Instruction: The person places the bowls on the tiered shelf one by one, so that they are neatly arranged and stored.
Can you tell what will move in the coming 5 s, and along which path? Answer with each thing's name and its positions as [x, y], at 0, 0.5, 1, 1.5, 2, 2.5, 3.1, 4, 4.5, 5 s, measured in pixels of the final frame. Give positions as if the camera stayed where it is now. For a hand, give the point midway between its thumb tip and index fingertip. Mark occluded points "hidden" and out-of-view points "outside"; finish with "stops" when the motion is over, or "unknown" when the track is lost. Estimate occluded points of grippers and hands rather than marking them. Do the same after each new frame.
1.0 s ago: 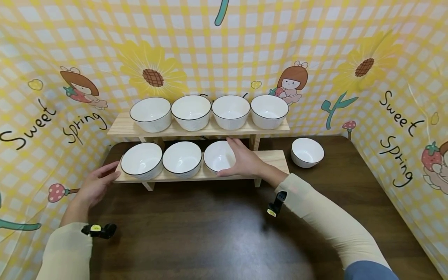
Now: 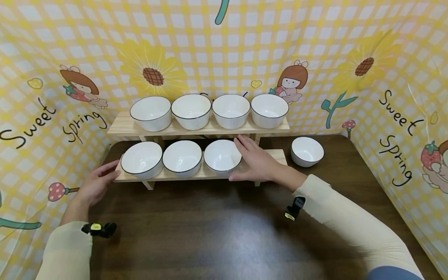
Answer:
right hand: [225, 157] [242, 168] [259, 171] [276, 166] [291, 158] [297, 150] stops

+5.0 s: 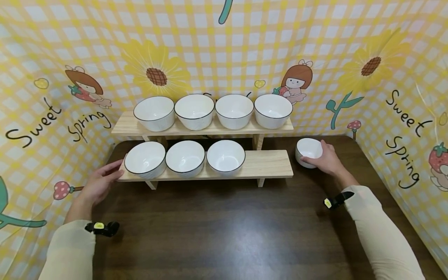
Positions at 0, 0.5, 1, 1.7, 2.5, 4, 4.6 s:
white bowl with dark rim: [311, 152] [314, 155] [318, 154] [317, 156] [307, 159] [281, 160] [271, 160]
right hand: [303, 149] [306, 150] [311, 150] [310, 152] [300, 155] [273, 157] [264, 157]

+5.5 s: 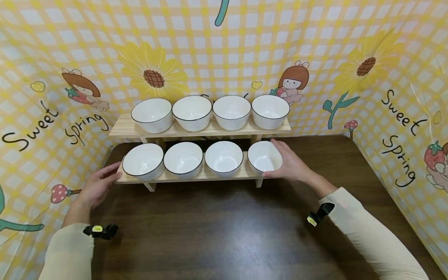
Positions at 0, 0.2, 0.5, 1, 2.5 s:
left hand: [119, 165] [119, 165] [120, 166] [119, 165] [108, 163]
right hand: [259, 155] [258, 155] [257, 155] [255, 155] [284, 148]

